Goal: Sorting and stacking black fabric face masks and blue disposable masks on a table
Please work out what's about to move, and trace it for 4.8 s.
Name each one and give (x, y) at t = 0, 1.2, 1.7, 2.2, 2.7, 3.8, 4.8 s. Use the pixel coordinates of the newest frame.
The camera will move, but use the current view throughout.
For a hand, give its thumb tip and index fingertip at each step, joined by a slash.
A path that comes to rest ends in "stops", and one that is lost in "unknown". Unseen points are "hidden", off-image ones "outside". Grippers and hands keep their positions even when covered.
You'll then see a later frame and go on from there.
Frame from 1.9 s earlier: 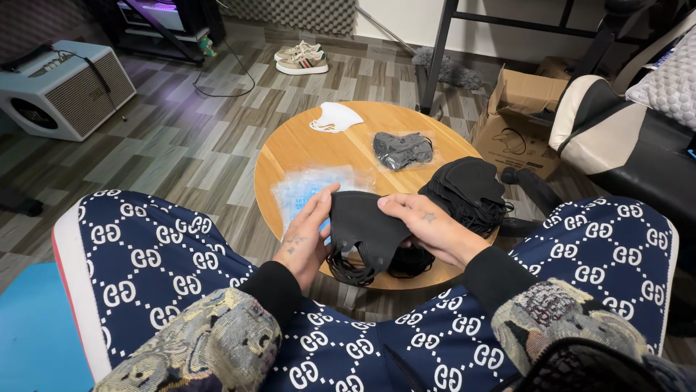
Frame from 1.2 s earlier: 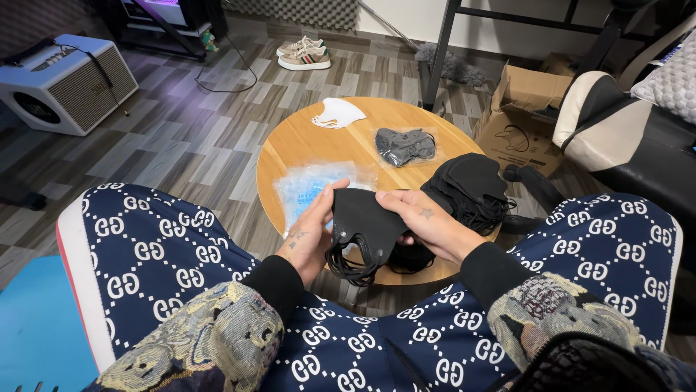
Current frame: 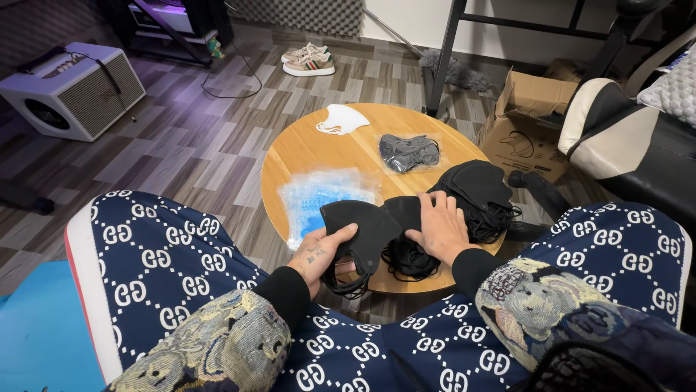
black fabric mask: (411, 219) (428, 231) (364, 236) (368, 234) hidden hidden hidden
left hand: (360, 223)/(357, 233) (351, 214)/(348, 221) (363, 218)/(365, 228) (354, 199)/(361, 224) (327, 190)/(344, 190) (364, 223)/(359, 235) (355, 221)/(349, 231)
right hand: (410, 234)/(421, 196) (434, 197)/(425, 198) (378, 215)/(381, 208) (382, 212)/(387, 203) (384, 207)/(379, 224) (387, 201)/(383, 214) (417, 223)/(425, 196)

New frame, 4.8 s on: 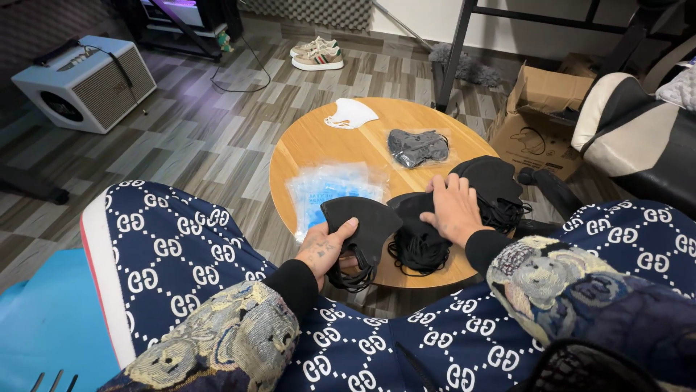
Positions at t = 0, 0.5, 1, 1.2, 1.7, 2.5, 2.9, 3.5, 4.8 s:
small stack of black masks: (360, 232) (358, 231) (360, 226) (353, 222) (362, 230) (373, 232) (379, 231) (376, 231) (366, 232)
black fabric mask: (418, 217) (425, 213) (451, 218) (406, 237) (378, 230) (378, 230) hidden hidden hidden
left hand: (362, 216)/(357, 226) (360, 215)/(356, 224) (362, 213)/(358, 224) (369, 215)/(367, 228) (375, 211)/(379, 228) (373, 212)/(376, 221) (342, 185)/(356, 183) (348, 183)/(361, 191) (368, 220)/(366, 228)
right hand: (424, 219)/(433, 192) (435, 189)/(434, 183) (455, 185)/(447, 185) (412, 206)/(399, 198) (383, 208)/(388, 200) (384, 205)/(387, 193) (388, 200)/(383, 211) (382, 198)/(379, 212) (426, 226)/(435, 192)

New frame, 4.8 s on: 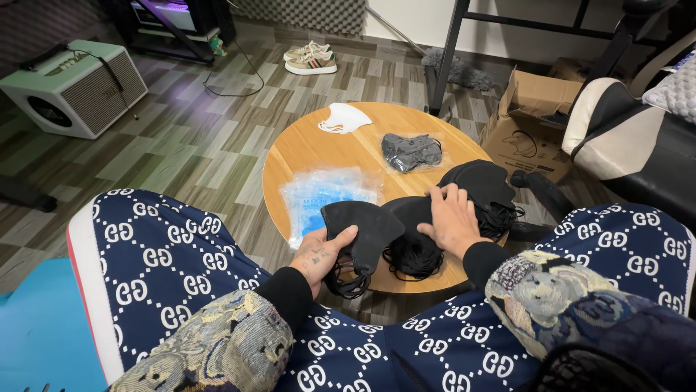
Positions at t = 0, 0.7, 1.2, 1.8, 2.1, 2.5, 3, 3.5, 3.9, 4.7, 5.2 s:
small stack of black masks: (360, 236) (360, 235) (355, 226) (361, 235) (364, 236) (369, 237) (372, 236) (373, 238) (370, 231) (429, 208) (427, 207)
black fabric mask: (412, 220) (427, 210) (439, 235) (370, 233) (370, 233) (372, 233) hidden hidden hidden hidden hidden
left hand: (363, 224)/(360, 232) (366, 222)/(365, 231) (362, 214)/(359, 221) (371, 222)/(371, 231) (370, 218)/(373, 231) (361, 210)/(373, 230) (339, 196)/(351, 190) (363, 210)/(358, 208) (370, 221)/(363, 217) (312, 214)/(295, 212) (305, 234)/(276, 219)
right hand: (420, 229)/(429, 195) (438, 183)/(438, 179) (443, 204)/(439, 208) (382, 208)/(385, 202) (381, 209)/(386, 204) (379, 207)/(383, 203) (384, 206)/(375, 222) (381, 203)/(378, 211) (383, 196)/(381, 197) (434, 188)/(451, 196) (434, 192)/(449, 195)

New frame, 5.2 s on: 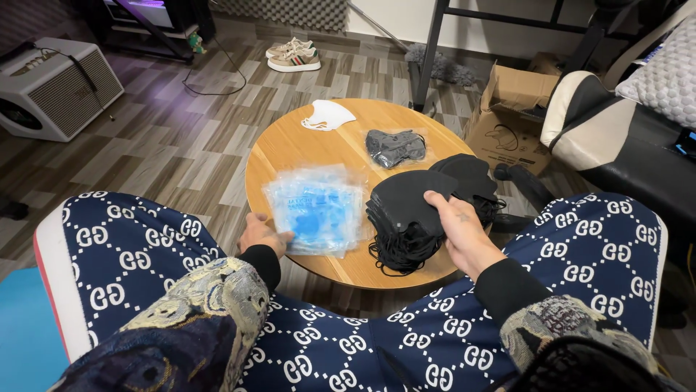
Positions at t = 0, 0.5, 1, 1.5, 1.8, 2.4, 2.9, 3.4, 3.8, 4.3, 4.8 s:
small stack of black masks: (413, 203) (413, 205) (411, 206) (399, 210) (393, 215) (394, 187) (383, 228) (367, 236) (371, 208) (362, 209) (324, 183)
clear plastic bag: (315, 215) (315, 213) (315, 211) (315, 217) (320, 223) (331, 227) (344, 229) (336, 221) (339, 206) (351, 208) (320, 182)
left hand: (293, 233)/(263, 219) (298, 231)/(271, 226) (288, 216)/(284, 211) (310, 205)/(306, 197) (325, 192)/(311, 198) (342, 205)/(337, 203) (362, 218)/(358, 211) (375, 205)/(372, 186) (337, 198)/(321, 188) (359, 208)/(351, 205) (332, 178)/(314, 185)
right hand: (419, 186)/(434, 190) (415, 188)/(432, 191) (408, 188)/(432, 193) (403, 194)/(413, 192) (397, 201)/(401, 194) (396, 170)/(396, 161) (371, 220)/(387, 215) (373, 219)/(365, 216) (377, 202)/(374, 198) (375, 201)/(371, 206) (435, 178)/(423, 176)

